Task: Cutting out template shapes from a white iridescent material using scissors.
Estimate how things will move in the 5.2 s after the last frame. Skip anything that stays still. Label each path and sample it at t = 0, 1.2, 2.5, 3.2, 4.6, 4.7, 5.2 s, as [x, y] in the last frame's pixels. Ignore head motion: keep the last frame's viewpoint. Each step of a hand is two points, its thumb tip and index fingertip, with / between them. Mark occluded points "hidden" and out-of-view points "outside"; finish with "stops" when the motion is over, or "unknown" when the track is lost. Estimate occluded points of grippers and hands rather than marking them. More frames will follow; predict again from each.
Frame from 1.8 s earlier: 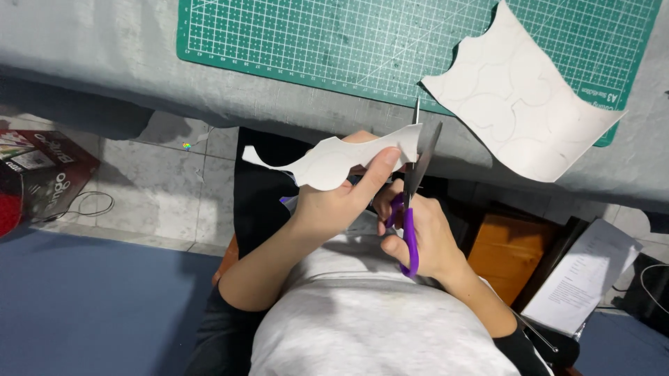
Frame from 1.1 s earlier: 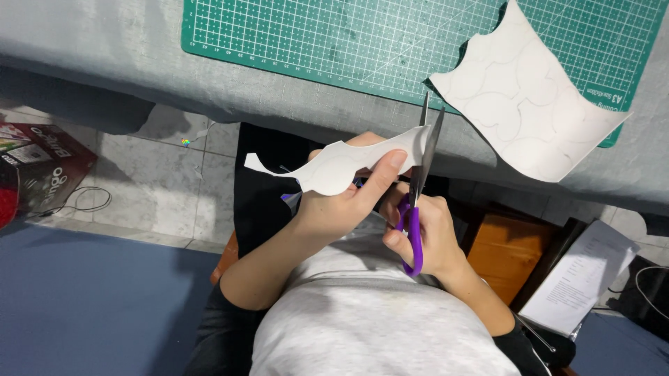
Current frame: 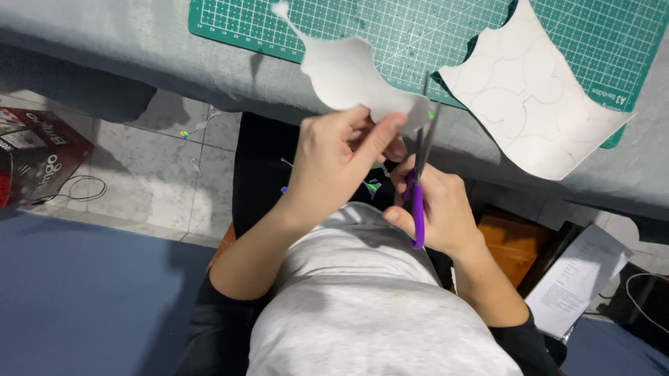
purple-handled scissors: [418, 172] [432, 181] [428, 178] [426, 182] [434, 181] stops
small white lobed template piece: [358, 84] [405, 81] [383, 100] [373, 107] [396, 94] [405, 95] [412, 96]
left hand: [400, 126]/[393, 139] [413, 136]/[393, 154] [419, 151]/[396, 174] [414, 155]/[395, 178] [417, 139]/[400, 157] [417, 141]/[404, 153] [416, 146]/[398, 159]
right hand: [381, 215]/[400, 185] [410, 239]/[423, 207] [410, 241]/[386, 195] [412, 243]/[401, 218] [416, 243]/[417, 221] [422, 244]/[415, 217] [422, 246]/[421, 218]

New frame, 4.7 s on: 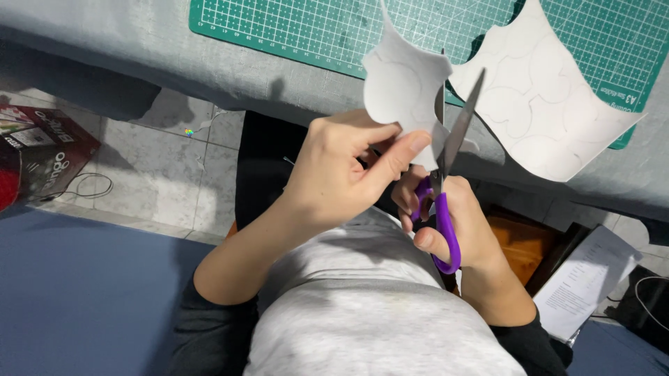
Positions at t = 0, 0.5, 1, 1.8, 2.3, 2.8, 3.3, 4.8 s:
purple-handled scissors: [439, 180] [438, 182] [440, 181] [443, 179] [447, 183] [448, 179] [449, 184] [453, 184]
small white lobed template piece: [408, 92] [415, 93] [426, 92] [437, 94] [443, 103] [453, 108] [456, 107] [454, 131]
left hand: [420, 139]/[407, 150] [419, 144]/[401, 157] [424, 138]/[407, 153] [427, 146]/[414, 160] [423, 153]/[411, 151] [428, 151]/[423, 140] [423, 153]/[418, 147] [426, 166]/[418, 170]
right hand: [424, 243]/[418, 216] [424, 245]/[423, 217] [421, 242]/[424, 217] [425, 240]/[425, 209] [423, 246]/[440, 222] [436, 246]/[432, 211] [431, 247]/[446, 220] [441, 253]/[470, 223]

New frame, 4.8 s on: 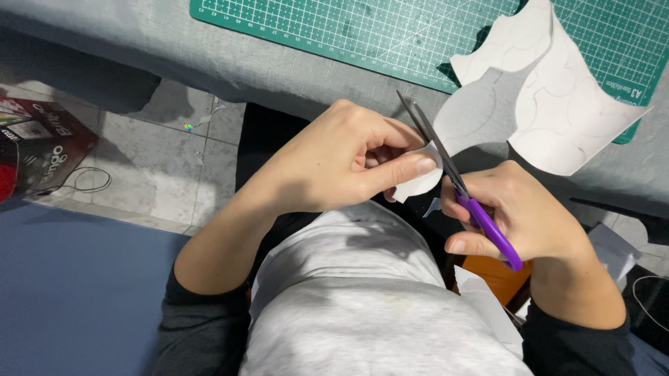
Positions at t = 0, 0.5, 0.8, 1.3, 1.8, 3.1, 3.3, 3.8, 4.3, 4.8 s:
purple-handled scissors: [457, 182] [459, 174] [450, 178] [441, 183] [443, 182] [447, 184] [443, 180] [438, 176] [440, 177] [444, 177]
small white lobed template piece: [460, 127] [456, 119] [451, 125] [443, 134] [444, 135] [444, 140] [448, 141] [447, 143] [450, 146] [450, 148]
left hand: [430, 163]/[422, 167] [425, 140]/[427, 133] [430, 146]/[433, 138] [430, 156]/[425, 152] [432, 156]/[423, 153] [441, 143]/[430, 142] [445, 147]/[428, 148] [441, 148]/[407, 156] [439, 146]/[412, 157] [442, 150]/[420, 159]
right hand: [444, 251]/[473, 221] [439, 239]/[469, 215] [425, 241]/[433, 208] [419, 248]/[408, 208] [414, 239]/[415, 215] [422, 245]/[407, 208] [423, 247]/[399, 174] [422, 244]/[395, 162] [425, 245]/[398, 178] [432, 249]/[396, 167]

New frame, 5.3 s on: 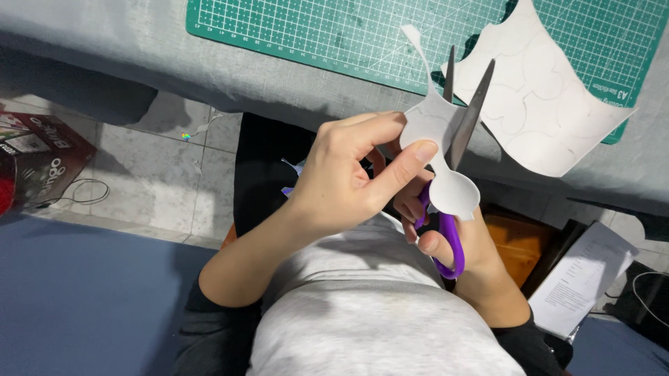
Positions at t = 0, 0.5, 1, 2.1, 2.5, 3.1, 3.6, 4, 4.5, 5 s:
small white lobed template piece: [438, 151] [435, 156] [427, 148] [420, 167] [419, 175] [410, 182] stops
left hand: [431, 150]/[419, 156] [427, 155]/[418, 158] [423, 145]/[409, 152] [421, 150]/[395, 157] [424, 159]/[404, 164] [421, 165]/[390, 176] [418, 151]/[419, 146] [419, 152]/[417, 150] [421, 157]/[415, 155] [422, 150]/[417, 148]
right hand: [430, 246]/[406, 206] [438, 242]/[418, 218] [432, 241]/[420, 220] [434, 247]/[440, 226] [449, 249]/[432, 219] [440, 255]/[458, 226] [443, 247]/[438, 209] [437, 245]/[450, 215] [437, 249]/[464, 219] [435, 248]/[455, 221]

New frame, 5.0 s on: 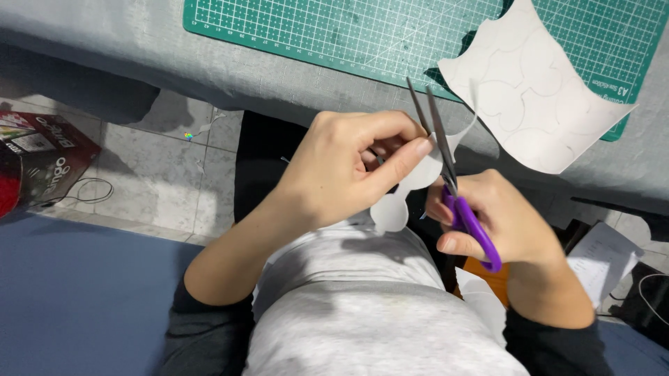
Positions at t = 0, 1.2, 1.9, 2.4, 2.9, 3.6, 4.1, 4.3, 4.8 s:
purple-handled scissors: [451, 182] [476, 186] [502, 186] [540, 195] [628, 155] [441, 240] [422, 207] stops
small white lobed template piece: [408, 183] [383, 168] hidden hidden hidden hidden hidden hidden hidden
large white sheet with traced outlines: [530, 92] [530, 92] [530, 92] [530, 92] [530, 101] [462, 105] [466, 102] stops
left hand: [425, 150]/[420, 148] [376, 150]/[375, 131] unknown
right hand: [437, 249]/[458, 222] [448, 242]/[440, 222] [472, 231]/[463, 216] [476, 209]/[495, 211] [563, 148]/[574, 151] [439, 290]/[440, 267] [413, 257]/[412, 236] [412, 253]/[410, 233] [406, 251]/[413, 233]

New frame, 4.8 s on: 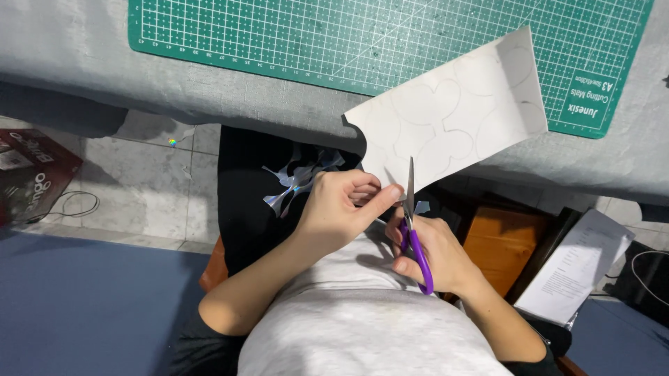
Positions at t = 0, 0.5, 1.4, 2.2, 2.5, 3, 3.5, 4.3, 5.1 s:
large white sheet with traced outlines: [447, 115] [446, 114] [433, 116] [423, 112] [423, 111] [427, 116] [429, 119] [433, 128] [438, 139]
left hand: [396, 194]/[386, 199] [397, 194]/[388, 199] [403, 197]/[392, 207] [402, 191]/[396, 207] [398, 189]/[391, 204] [400, 193]/[393, 213] [396, 194]/[392, 201] [394, 192]/[392, 199] [391, 199]/[391, 205]
right hand: [393, 268]/[403, 243] [393, 266]/[408, 247] [398, 267]/[390, 246] [404, 260]/[386, 242] [403, 260]/[392, 249] [410, 262]/[391, 244] [404, 263]/[404, 252] [408, 263]/[405, 252] [419, 268]/[414, 254]

